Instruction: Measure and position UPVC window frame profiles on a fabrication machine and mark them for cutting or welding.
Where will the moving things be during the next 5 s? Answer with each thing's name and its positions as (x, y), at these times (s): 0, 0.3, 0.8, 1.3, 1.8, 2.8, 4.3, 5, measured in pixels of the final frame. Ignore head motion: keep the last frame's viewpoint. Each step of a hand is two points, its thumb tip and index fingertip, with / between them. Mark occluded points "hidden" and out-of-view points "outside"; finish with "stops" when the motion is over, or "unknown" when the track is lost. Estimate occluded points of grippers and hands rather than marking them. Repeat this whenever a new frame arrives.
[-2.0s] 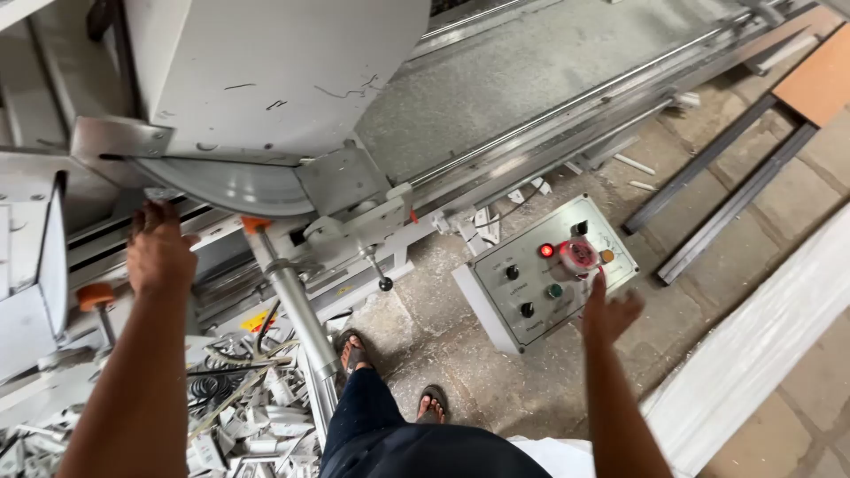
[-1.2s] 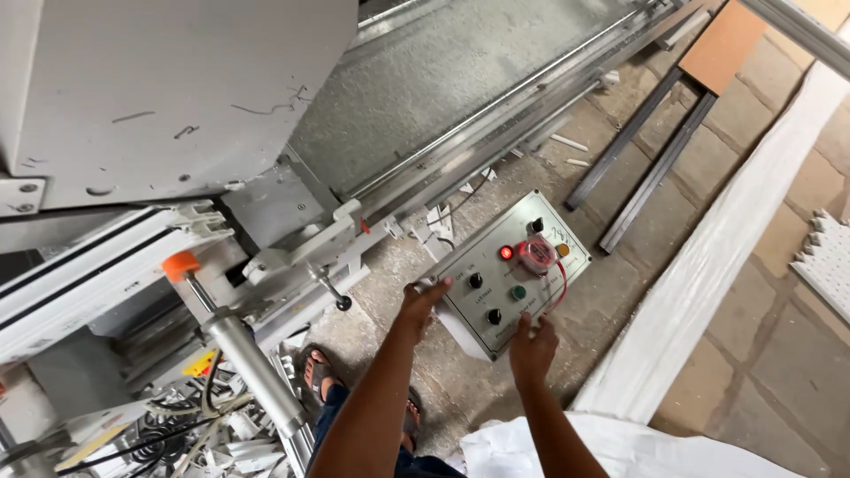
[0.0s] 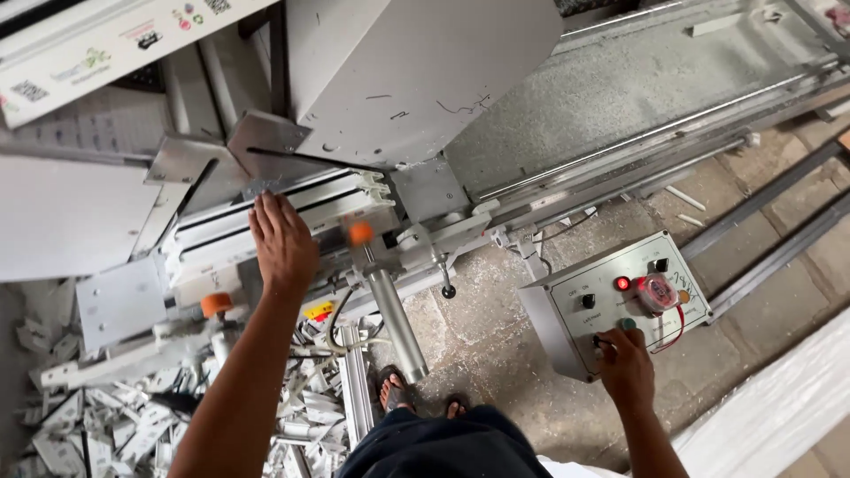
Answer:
short white UPVC profile: (279, 223) (275, 232) (292, 240) (399, 253) (424, 266) (169, 238) (392, 278) (334, 308)
red and clear tape measure: (653, 293) (653, 293) (664, 290) (593, 157) (590, 136) (543, 408) (550, 312) (549, 452)
left hand: (301, 232)/(273, 194) (324, 244)/(289, 190) (322, 269)/(266, 208) (426, 324)/(400, 219) (443, 334)/(422, 264) (54, 265)/(165, 188) (403, 302)/(408, 257) (299, 311)/(354, 276)
right hand: (603, 348)/(602, 336) (609, 339)/(617, 331) (645, 298)/(662, 280) (562, 168)/(563, 129) (536, 146)/(558, 122) (516, 420)/(539, 378) (507, 316)/(536, 276) (526, 473)/(554, 434)

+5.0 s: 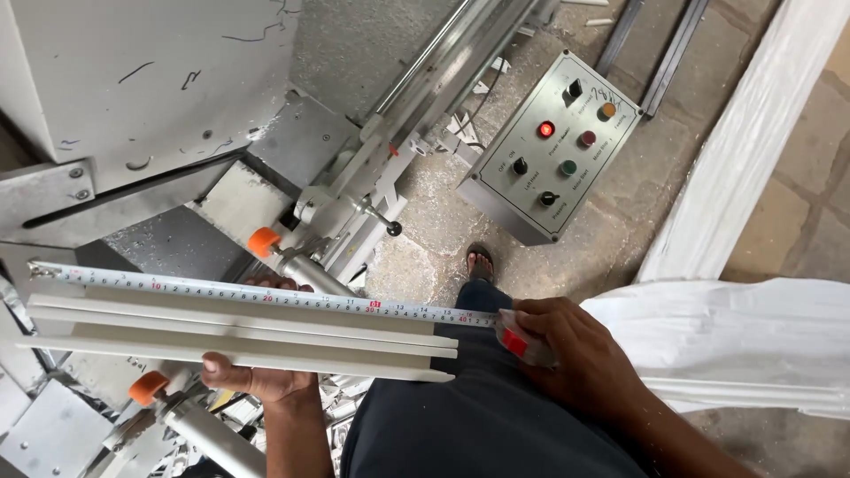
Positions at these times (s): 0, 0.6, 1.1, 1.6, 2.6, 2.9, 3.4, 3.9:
short white UPVC profile: (246, 335) (224, 337) (298, 236) (200, 291) (159, 287) (165, 272) (172, 265) (159, 273)
red and clear tape measure: (525, 340) (520, 328) (579, 166) (585, 132) (569, 136) stops
left hand: (206, 362)/(252, 287) (184, 370)/(221, 292) (317, 310)/(221, 230) (247, 294)/(179, 255) (234, 272)/(115, 266) (166, 353)/(89, 395) (150, 344)/(90, 361) (144, 350)/(89, 369)
right hand: (519, 364)/(525, 318) (516, 354)/(520, 308) (548, 169)/(553, 131) (568, 133)/(600, 113) (364, 194)/(367, 152) (270, 208)/(256, 165) (266, 202)/(256, 165) (255, 198)/(243, 161)

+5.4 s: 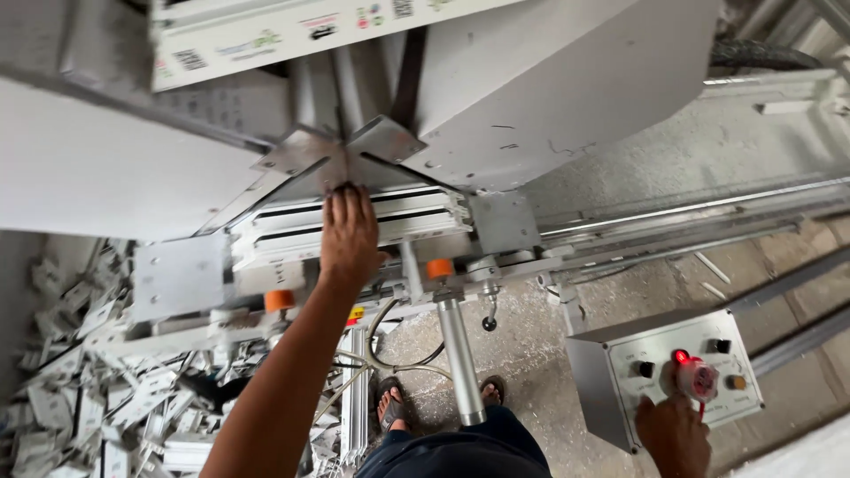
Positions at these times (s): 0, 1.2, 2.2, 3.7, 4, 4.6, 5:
short white UPVC profile: (352, 228) (348, 239) (343, 224) stops
red and clear tape measure: (697, 381) (697, 381) (697, 381) (697, 381) (697, 381) (697, 381) (679, 383)
left hand: (390, 260)/(360, 186) (377, 262)/(355, 203) (369, 254)/(346, 190) (365, 250)/(346, 186) (367, 250)/(346, 184) (372, 247)/(341, 170) (366, 248)/(346, 182)
right hand: (643, 388)/(667, 393) (648, 430)/(654, 425) (710, 397)/(716, 401) (626, 415)/(640, 424) (626, 426)/(638, 423) (633, 422)/(630, 414) (644, 385)/(672, 361)

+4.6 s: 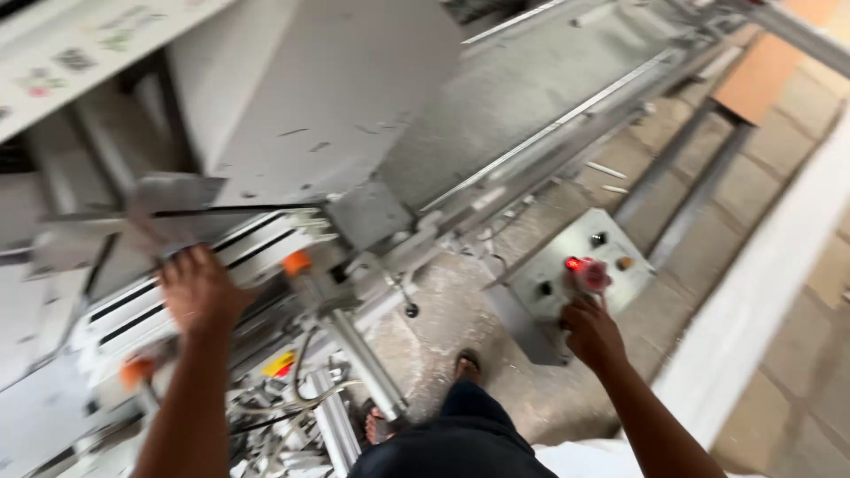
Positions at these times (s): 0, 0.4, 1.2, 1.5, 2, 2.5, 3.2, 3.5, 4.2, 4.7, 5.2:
short white UPVC profile: (210, 289) (213, 292) (373, 294) (368, 319) (8, 362) outside outside (300, 333) (226, 297) (227, 284) (223, 275)
red and clear tape measure: (591, 276) (585, 276) (530, 187) (538, 256) (553, 429) (549, 446) (552, 419) (637, 290) (596, 285) (594, 266) (594, 267)
left hand: (266, 294)/(194, 239) (257, 299)/(201, 248) (427, 383)/(369, 298) (430, 406)/(364, 302) outside/(33, 309) outside (168, 411)/(114, 352) (306, 403)/(229, 309) (257, 306)/(216, 257) (275, 296)/(220, 245) (182, 336)/(117, 341)
right hand: (571, 328)/(566, 322) (569, 291)/(583, 260) (467, 177)/(465, 121) (466, 251)/(466, 201) (507, 420)/(523, 364) (507, 440)/(521, 379) (508, 417)/(525, 363) (628, 284)/(618, 265) (580, 286)/(606, 262) (550, 269)/(578, 240) (323, 249)/(328, 211)

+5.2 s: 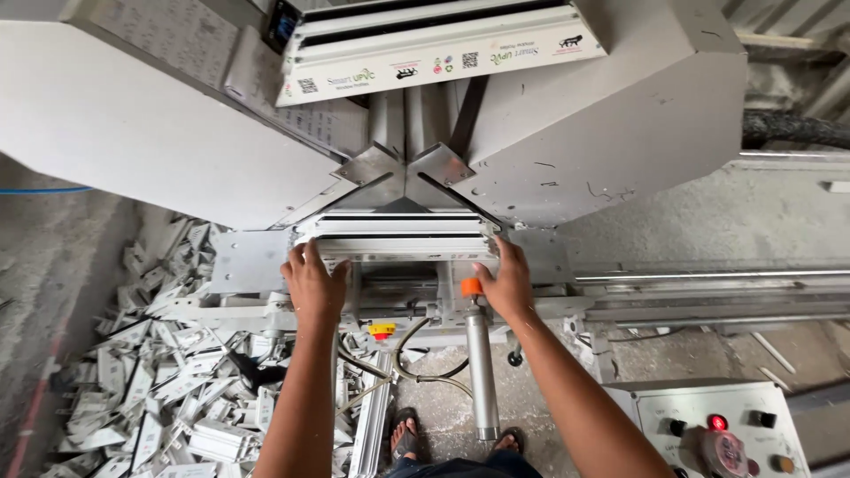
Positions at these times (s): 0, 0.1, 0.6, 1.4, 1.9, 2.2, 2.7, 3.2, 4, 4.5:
short white UPVC profile: (396, 236) (396, 235) (387, 227) (384, 229) (379, 229) (375, 227) (372, 225) (375, 227) (381, 225) (381, 222)
left hand: (343, 262)/(307, 239) (344, 261)/(307, 237) (339, 250)/(310, 229) (342, 256)/(306, 238) (340, 248)/(306, 229) (320, 254)/(305, 228) (322, 248)/(298, 225) (317, 252)/(300, 225) (324, 250)/(307, 226) (326, 248)/(305, 223)
right hand: (475, 263)/(498, 234) (476, 260)/(496, 233) (479, 247)/(491, 224) (481, 245)/(490, 222) (482, 245)/(488, 222) (481, 245)/(492, 224) (480, 246)/(494, 225) (483, 245)/(495, 226) (490, 243)/(498, 223) (491, 240)/(497, 219)

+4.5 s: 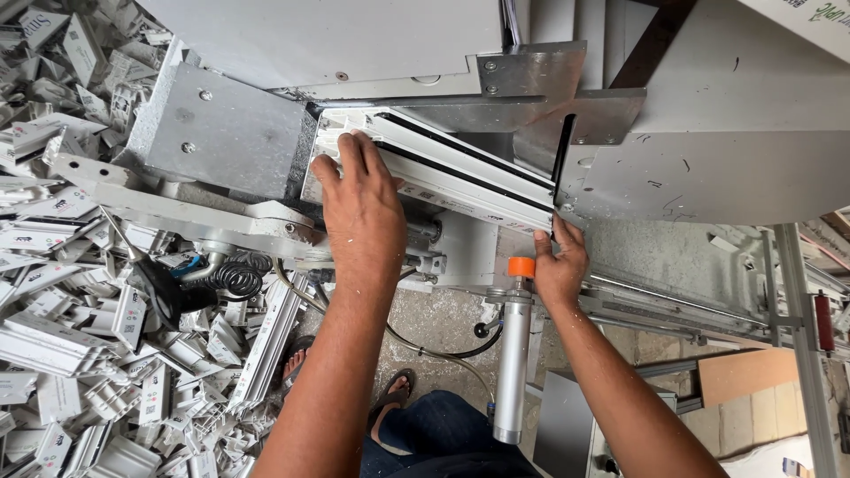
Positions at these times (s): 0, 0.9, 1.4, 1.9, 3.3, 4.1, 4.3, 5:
short white UPVC profile: (436, 169) (448, 201) (450, 202) (469, 204) (437, 191) (442, 193) (434, 198) (430, 178)
left hand: (372, 184)/(353, 135) (464, 222)/(478, 161) (449, 214)/(464, 175) (426, 228)/(375, 167) (432, 238)/(454, 164) (433, 236)/(458, 164) (424, 237)/(448, 166) (436, 226)/(457, 146)
right hand: (537, 232)/(551, 210) (601, 477)/(603, 475) unknown

